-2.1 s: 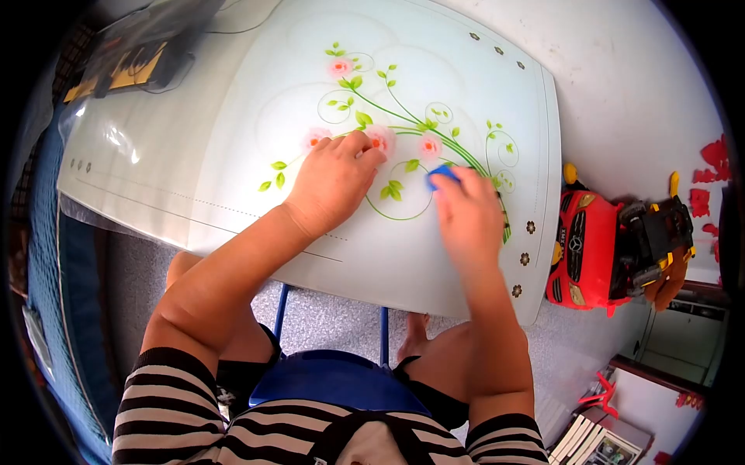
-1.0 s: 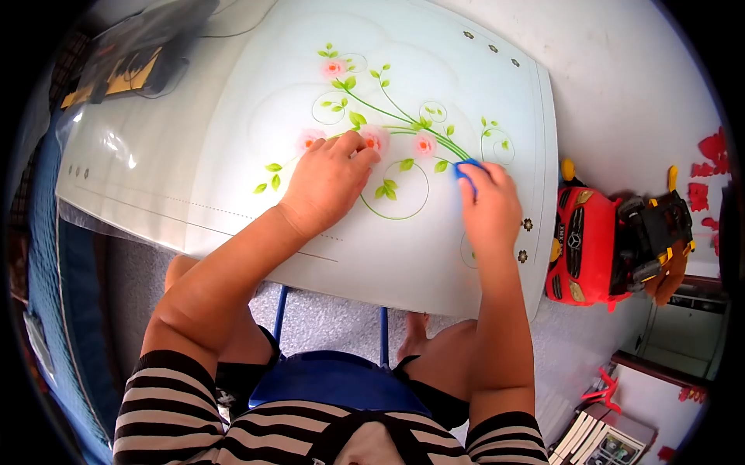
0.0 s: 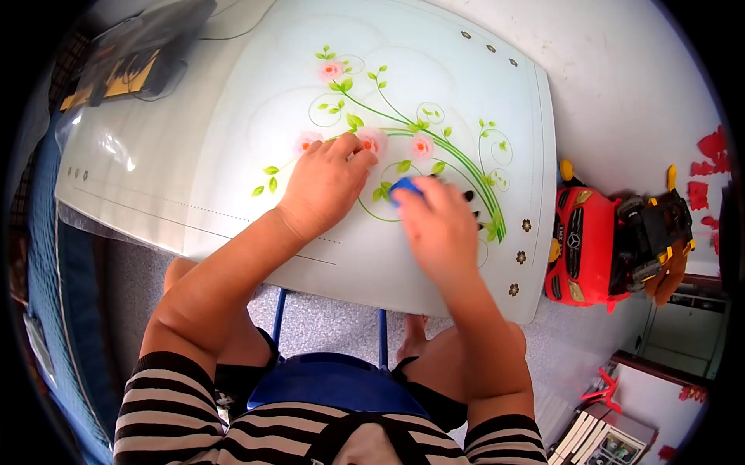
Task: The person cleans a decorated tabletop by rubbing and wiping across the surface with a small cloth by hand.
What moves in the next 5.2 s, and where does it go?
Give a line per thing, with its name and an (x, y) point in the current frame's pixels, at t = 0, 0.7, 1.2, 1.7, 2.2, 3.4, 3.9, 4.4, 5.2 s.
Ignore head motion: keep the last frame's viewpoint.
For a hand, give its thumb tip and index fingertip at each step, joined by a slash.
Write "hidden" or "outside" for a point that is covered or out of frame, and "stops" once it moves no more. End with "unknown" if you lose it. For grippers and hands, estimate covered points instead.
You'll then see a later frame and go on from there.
blue and black glove-like cloth: (404, 188) (397, 195) (443, 179) (433, 189) (368, 249) (461, 160) (480, 165) (386, 200) (409, 186)
right hand: (405, 206)/(402, 191) (400, 215)/(396, 200) (447, 190)/(445, 176) (435, 200)/(432, 186) (379, 264)/(372, 253) (456, 175)/(459, 155) (474, 175)/(475, 159) (386, 218)/(377, 204) (410, 202)/(403, 187)

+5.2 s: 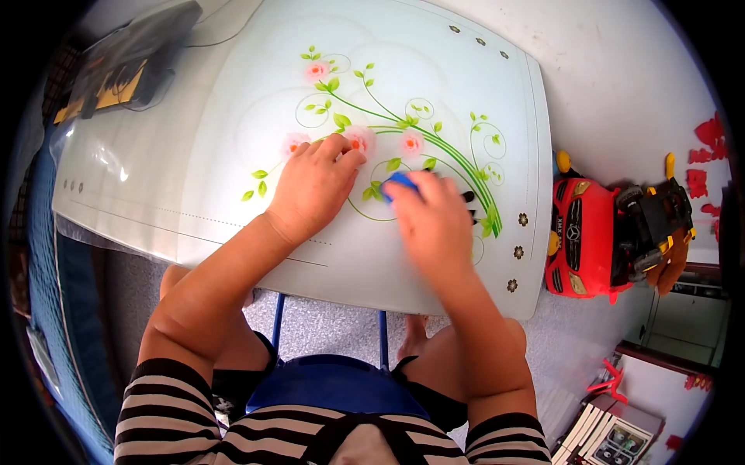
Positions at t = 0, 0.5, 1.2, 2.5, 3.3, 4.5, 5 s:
blue and black glove-like cloth: (399, 184) (384, 192) (389, 190) (383, 180) (369, 192) (417, 169) (451, 161)
right hand: (401, 201)/(393, 185) (390, 207)/(383, 189) (384, 212)/(375, 193) (383, 209)/(381, 170) (387, 214)/(373, 179) (425, 191)/(425, 152) (448, 183)/(452, 146)

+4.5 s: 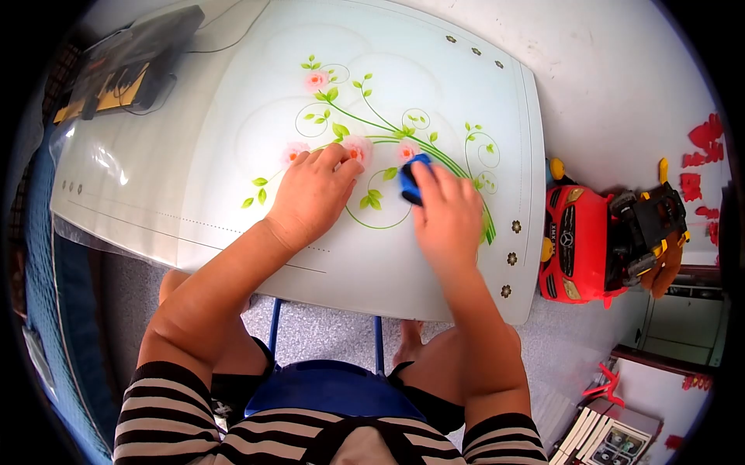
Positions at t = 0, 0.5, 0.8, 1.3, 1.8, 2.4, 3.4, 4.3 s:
blue and black glove-like cloth: (413, 178) (446, 170) (400, 186) (450, 170) (374, 202) (366, 207) (408, 184) (435, 182)
right hand: (421, 200)/(421, 162) (443, 191)/(447, 156) (413, 206)/(407, 170) (447, 189)/(452, 156) (393, 222)/(378, 189) (384, 227)/(369, 194) (416, 208)/(413, 170) (430, 195)/(441, 168)

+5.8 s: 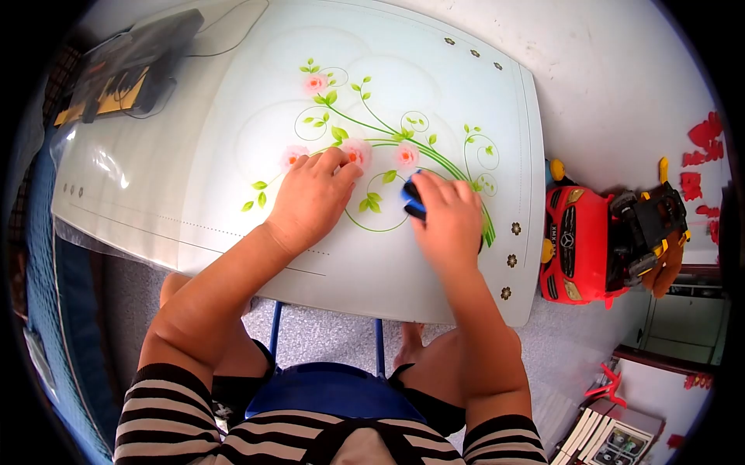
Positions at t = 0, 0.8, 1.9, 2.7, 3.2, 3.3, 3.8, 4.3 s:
blue and black glove-like cloth: (413, 198) (391, 207) (398, 204) (422, 195) (371, 223) (379, 216) (389, 206) (428, 186)
right hand: (418, 209)/(423, 173) (399, 224)/(396, 187) (402, 221)/(403, 184) (422, 205)/(429, 170) (380, 238)/(372, 201) (387, 231)/(381, 193) (394, 222)/(391, 183) (428, 197)/(439, 163)

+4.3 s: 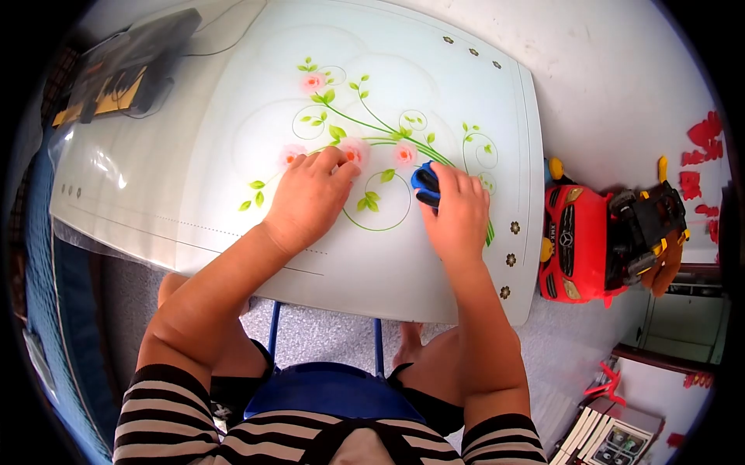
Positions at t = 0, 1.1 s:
blue and black glove-like cloth: (426, 185) (368, 223)
right hand: (427, 196)/(437, 162) (381, 238)/(370, 202)

